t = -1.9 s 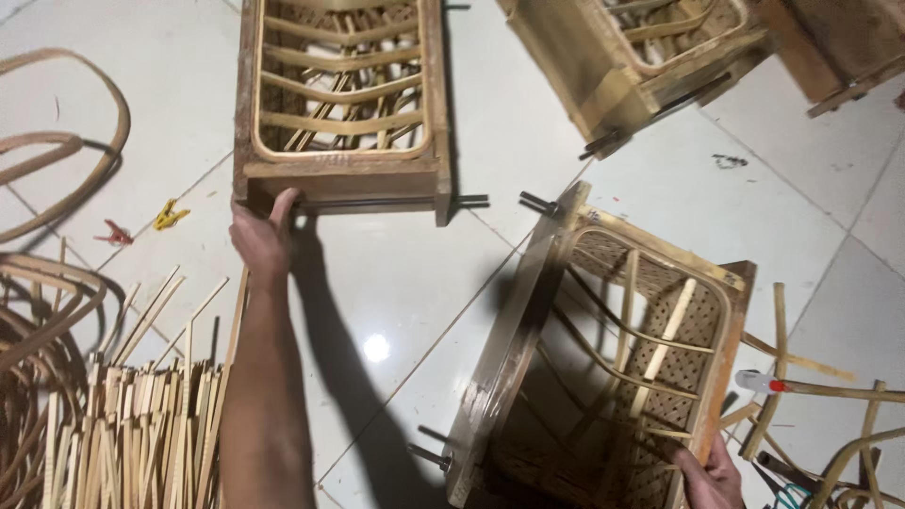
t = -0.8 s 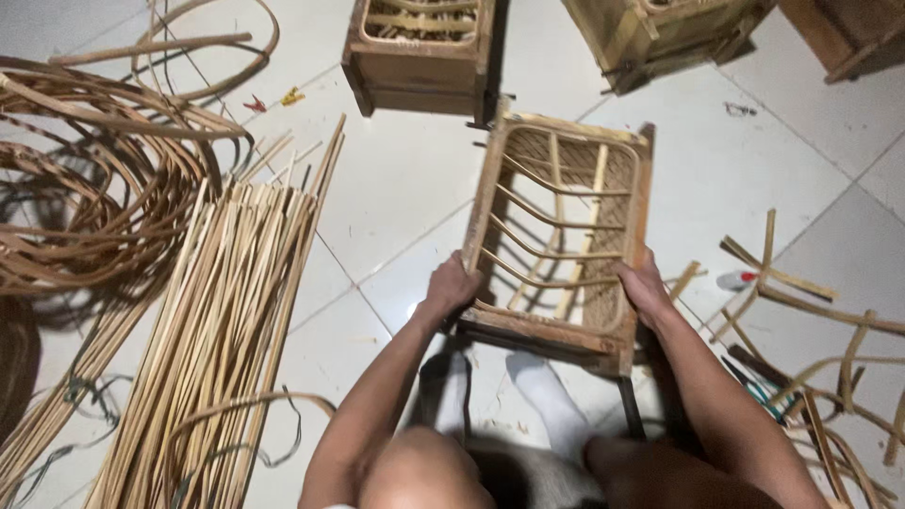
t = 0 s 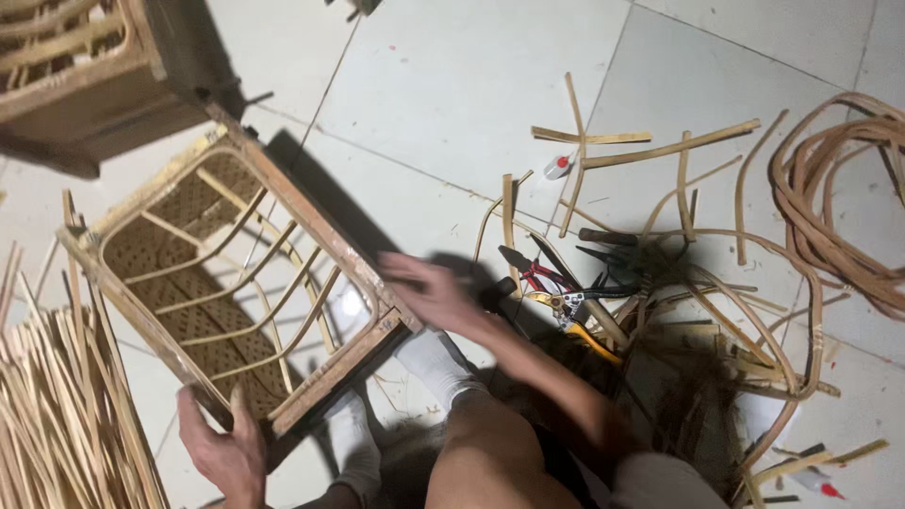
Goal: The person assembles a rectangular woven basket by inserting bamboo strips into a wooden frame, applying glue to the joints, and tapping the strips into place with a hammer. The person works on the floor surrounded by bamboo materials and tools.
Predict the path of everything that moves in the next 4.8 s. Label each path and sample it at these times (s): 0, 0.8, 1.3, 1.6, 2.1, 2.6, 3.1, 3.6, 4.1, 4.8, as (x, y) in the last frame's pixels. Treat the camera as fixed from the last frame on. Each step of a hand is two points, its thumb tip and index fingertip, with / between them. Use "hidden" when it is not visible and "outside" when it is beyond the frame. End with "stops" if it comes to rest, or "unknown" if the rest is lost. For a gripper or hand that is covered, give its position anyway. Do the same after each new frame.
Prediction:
woven basket in wooden mold with orange side rail: (233, 283) (222, 270) (231, 283) (213, 272) (199, 271) (237, 266) (245, 284) (245, 281) (243, 270) (238, 257)
ball-peen hammer: (502, 300) (502, 300) (490, 307) (397, 298) (309, 252) (255, 192) (175, 130) (99, 152) outside (54, 327)
yellow-handled utility knife: (583, 329) (603, 286) (585, 269) stops
left hand: (249, 398)/(219, 389) (303, 402)/(269, 385) (296, 422)/(287, 381) (282, 429)/(272, 381) (252, 416)/(216, 389) (175, 357)/(167, 345) (170, 356)/(168, 344) (187, 371)/(177, 358) (198, 379)/(190, 369) (219, 389)/(203, 380)
right hand: (394, 292)/(386, 261) (581, 306)/(607, 272) (500, 319)/(498, 297) (439, 309)/(427, 287) (361, 259)/(343, 234) (307, 203)/(292, 188) (225, 138)/(217, 126) (155, 158)/(162, 148) (32, 242)/(22, 234) (142, 326)/(122, 297)

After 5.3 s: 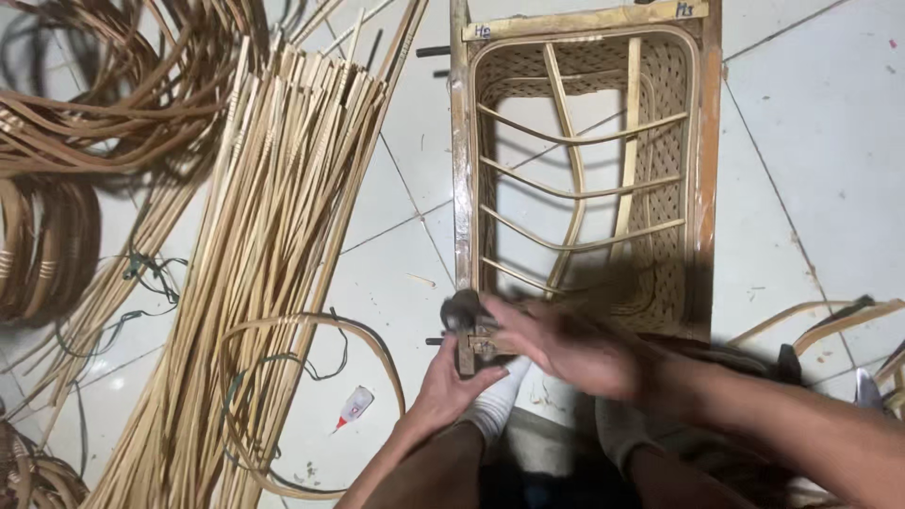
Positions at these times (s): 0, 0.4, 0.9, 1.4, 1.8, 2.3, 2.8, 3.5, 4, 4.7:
woven basket in wooden mold with orange side rail: (584, 181) (577, 189) (574, 186) (588, 187) (619, 199) (600, 217) (601, 220) (617, 222) (606, 220) (606, 207)
ball-peen hammer: (478, 318) (591, 391) (590, 368) (571, 373) (724, 343) (738, 179) (734, 38) (753, 231) (756, 256) (756, 256)
left hand: (501, 367)/(468, 317) (490, 384)/(465, 312) (500, 361)/(522, 333) (514, 361)/(514, 318) (535, 370)/(563, 337) (471, 230)/(456, 205) (478, 199)/(468, 185) (588, 94)/(611, 49) (555, 85)/(624, 44) (575, 79)/(630, 50)
right hand: (505, 329)/(468, 310) (643, 436)/(620, 373) (627, 409)/(604, 362) (608, 413)/(613, 385) (754, 388)/(769, 334) (775, 210)/(768, 167) (758, 66)/(740, 38) (755, 224)/(770, 213) (628, 72)/(622, 96) (629, 76)/(624, 83)

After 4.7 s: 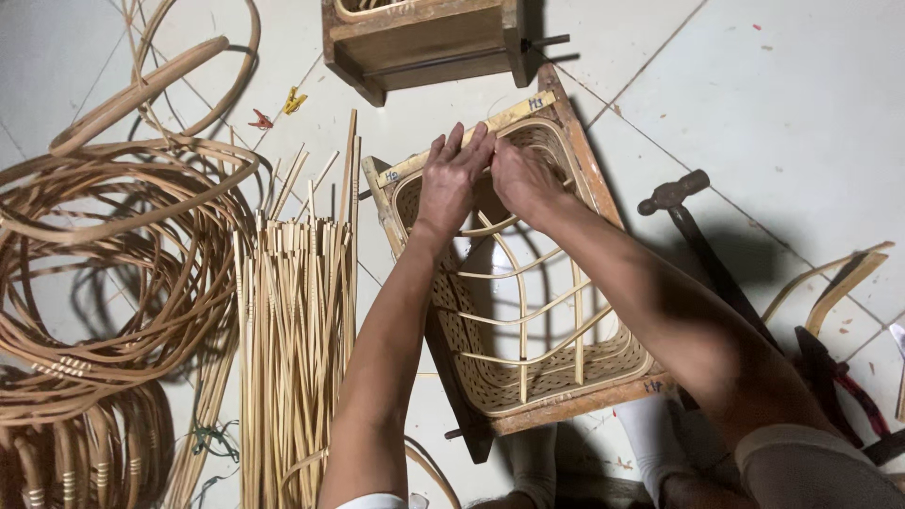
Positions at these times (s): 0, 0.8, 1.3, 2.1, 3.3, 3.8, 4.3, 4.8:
woven basket in wooden mold with orange side rail: (516, 266) (509, 262) (485, 253) (485, 261) (517, 272) (517, 272) (493, 260) (488, 270)
small glue bottle with red nozzle: outside outside outside outside outside (904, 211) (853, 195) (571, 153)
left hand: (464, 167)/(493, 133) (417, 178)/(443, 158) (432, 298)/(439, 284) (479, 416)/(476, 386) (450, 461)/(469, 460) (415, 405)/(423, 393) (414, 308)/(408, 295) (402, 272)/(399, 262)
right hand: (498, 154)/(502, 157) (464, 194)/(459, 187) (515, 260)/(507, 238) (659, 388)/(666, 373) outside (860, 204)/(891, 195) (814, 195)/(853, 183) (562, 182)/(565, 137)

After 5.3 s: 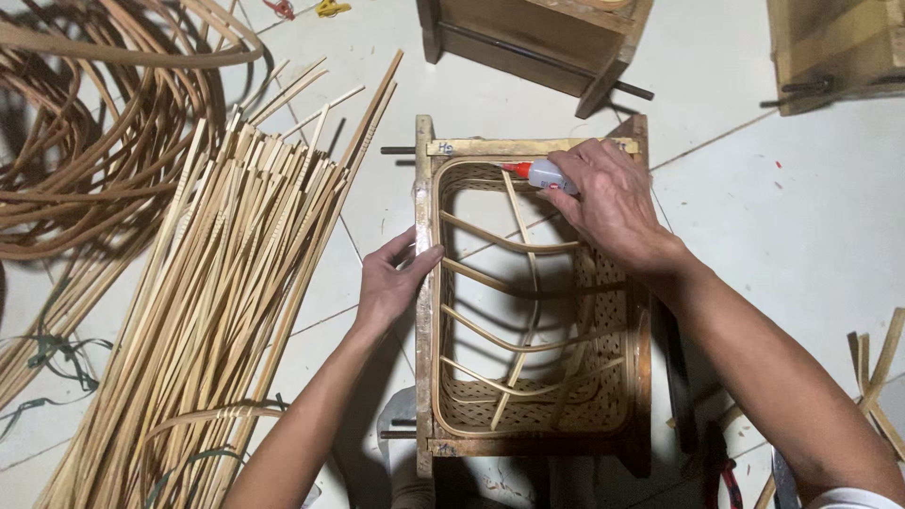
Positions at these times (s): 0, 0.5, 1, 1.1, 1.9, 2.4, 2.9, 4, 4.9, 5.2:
woven basket in wooden mold with orange side rail: (534, 300) (534, 301) (537, 304) (538, 305) (529, 318) (529, 315) (530, 308) (531, 303) (519, 294) (519, 293)
small glue bottle with red nozzle: (544, 174) (521, 167) (517, 165) (517, 166) (574, 173) (606, 174) (672, 176) (674, 263) (665, 296) (668, 352)
left hand: (438, 252)/(418, 230) (437, 261)/(419, 233) (439, 263)/(423, 235) (440, 264)/(423, 236) (441, 271)/(426, 244) (441, 267)/(423, 242) (441, 265)/(424, 240) (439, 260)/(423, 234) (431, 252)/(417, 225) (430, 251)/(417, 224)
right hand: (548, 194)/(553, 162) (531, 185)/(530, 150) (529, 175)/(527, 147) (529, 173)/(525, 145) (585, 185)/(589, 153) (615, 184)/(618, 153) (681, 189)/(688, 161) (665, 257)/(660, 284) (655, 294)/(644, 317) (644, 351)/(645, 375)

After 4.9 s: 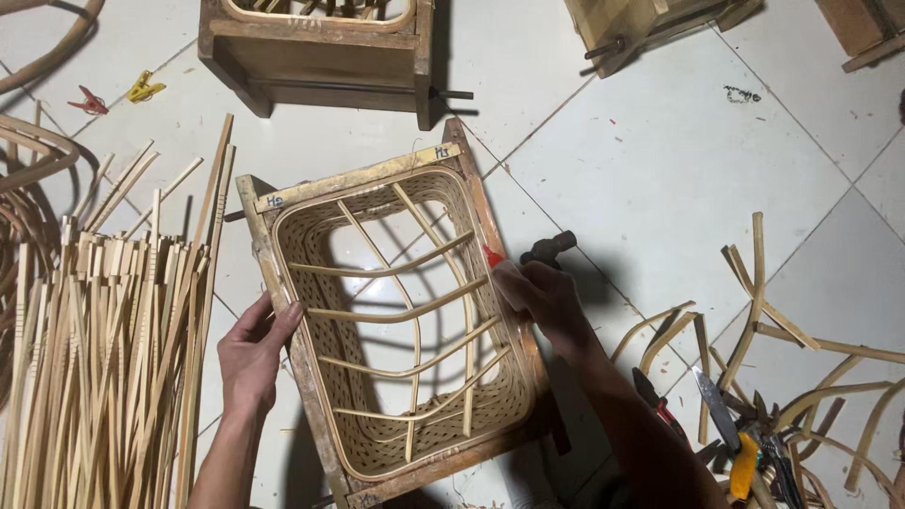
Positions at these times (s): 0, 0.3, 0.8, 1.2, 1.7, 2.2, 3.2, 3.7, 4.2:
woven basket in wooden mold with orange side rail: (396, 318) (395, 316) (396, 318) (391, 312) (386, 308) (384, 305) (396, 305) (410, 302) (410, 304)
small glue bottle with red nozzle: (505, 276) (524, 322) (522, 332) (538, 381) (539, 395) (557, 447) (570, 440) (549, 447) (517, 450)
left hand: (295, 312)/(278, 289) (293, 312)/(277, 289) (296, 312)/(280, 289) (293, 311)/(277, 290) (289, 313)/(274, 293) (286, 326)/(275, 307) (365, 500)/(337, 450) (369, 495)/(337, 447) (373, 495)/(341, 443)
right hand: (505, 274)/(511, 296) (520, 326)/(532, 347) (521, 336)/(540, 361) (538, 392)/(556, 413) (536, 402)/(549, 422) (557, 461)/(568, 480) (597, 465)/(577, 427) (568, 466)/(555, 440) (540, 465)/(527, 444)

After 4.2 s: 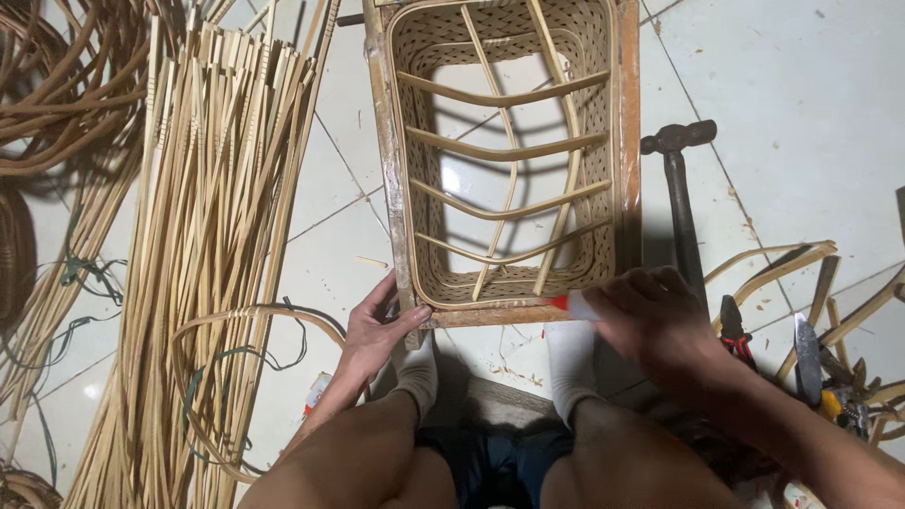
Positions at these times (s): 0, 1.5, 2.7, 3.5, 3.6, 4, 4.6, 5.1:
woven basket in wooden mold with orange side rail: (502, 148) (520, 153) (522, 154) (524, 158) (522, 156) (519, 155) (524, 166) (520, 164)
small glue bottle with red nozzle: (580, 304) (493, 313) (409, 253) (423, 188) (420, 190) (415, 161) (411, 82) (401, 38)
right hand: (598, 325)/(593, 299) (510, 333)/(500, 305) (418, 221)/(408, 221) (449, 170)/(406, 160) (446, 168)/(403, 162) (436, 128)/(420, 116) (435, 43)/(402, 45) (423, 9)/(408, 11)

